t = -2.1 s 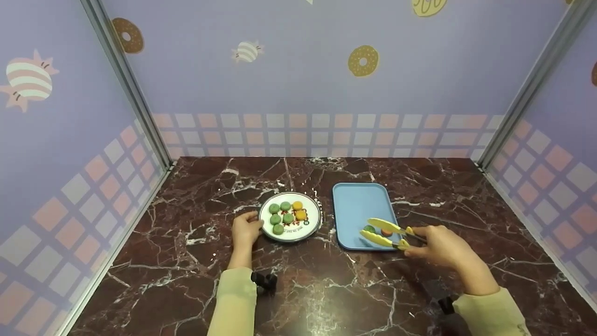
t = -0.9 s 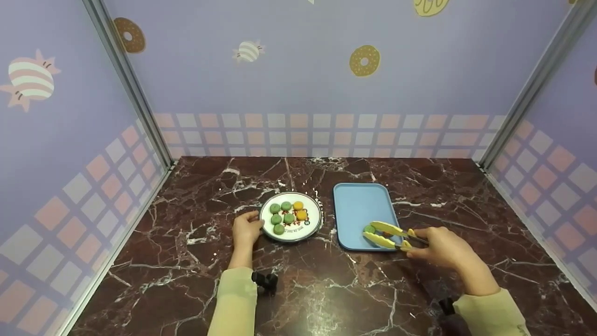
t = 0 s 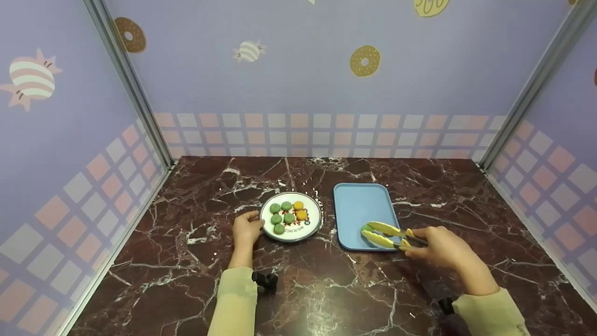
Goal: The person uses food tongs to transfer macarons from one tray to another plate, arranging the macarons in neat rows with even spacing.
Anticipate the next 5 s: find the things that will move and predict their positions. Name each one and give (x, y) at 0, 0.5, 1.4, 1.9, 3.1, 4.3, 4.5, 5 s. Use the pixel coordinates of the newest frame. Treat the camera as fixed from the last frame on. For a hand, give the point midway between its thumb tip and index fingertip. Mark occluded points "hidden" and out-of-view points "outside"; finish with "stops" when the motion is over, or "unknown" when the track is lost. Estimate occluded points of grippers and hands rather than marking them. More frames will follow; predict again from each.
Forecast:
yellow food tongs: (396, 237) (384, 234) (351, 227) (330, 227) (320, 228) (343, 224) (351, 224) (378, 227)
green macaron: (367, 229) (356, 226) (322, 221) (302, 224) (294, 227) stops
right hand: (403, 239) (392, 235) (358, 227) (337, 228) (330, 232) (351, 227) (359, 228) (383, 228)

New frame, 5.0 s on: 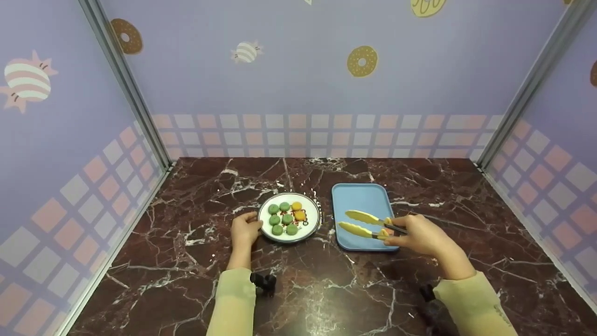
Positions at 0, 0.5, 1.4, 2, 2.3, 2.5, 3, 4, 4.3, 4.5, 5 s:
yellow food tongs: (376, 227) (400, 231) (416, 237) (415, 238) (414, 237) (413, 237) (410, 236) (410, 239) (408, 238) (404, 236) (389, 231)
pink macaron: hidden (387, 230) (387, 230) (386, 230) (386, 230) (385, 230) (381, 229) (379, 231) (376, 230) (372, 228) (359, 224)
right hand: (381, 228) (405, 234) (419, 239) (419, 240) (419, 240) (418, 239) (415, 238) (414, 244) (413, 242) (409, 240) (396, 231)

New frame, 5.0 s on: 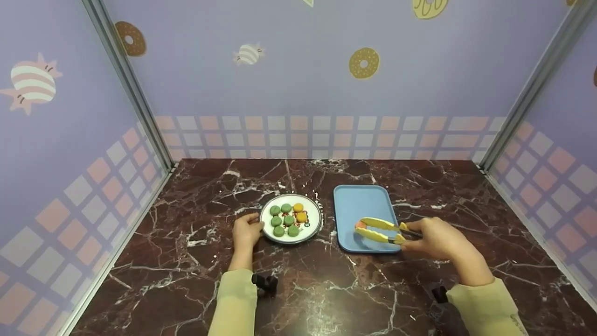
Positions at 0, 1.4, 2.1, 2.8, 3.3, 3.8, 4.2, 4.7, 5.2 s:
yellow food tongs: (391, 232) (349, 225) (334, 227) (332, 226) (333, 226) (337, 227) (352, 224) (388, 218) (414, 207)
pink macaron: (360, 226) (320, 223) (307, 225) stops
right hand: (398, 232) (355, 229) (343, 232) (340, 231) (341, 231) (344, 232) (361, 226) (394, 222) (416, 211)

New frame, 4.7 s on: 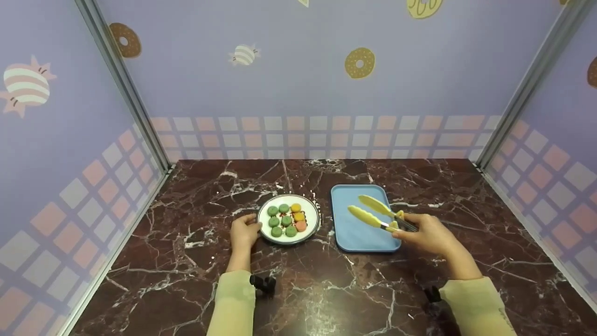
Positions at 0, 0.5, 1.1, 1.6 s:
yellow food tongs: (385, 217) (411, 205) (431, 201) (430, 206)
right hand: (391, 221) (413, 210) (429, 209) (428, 215)

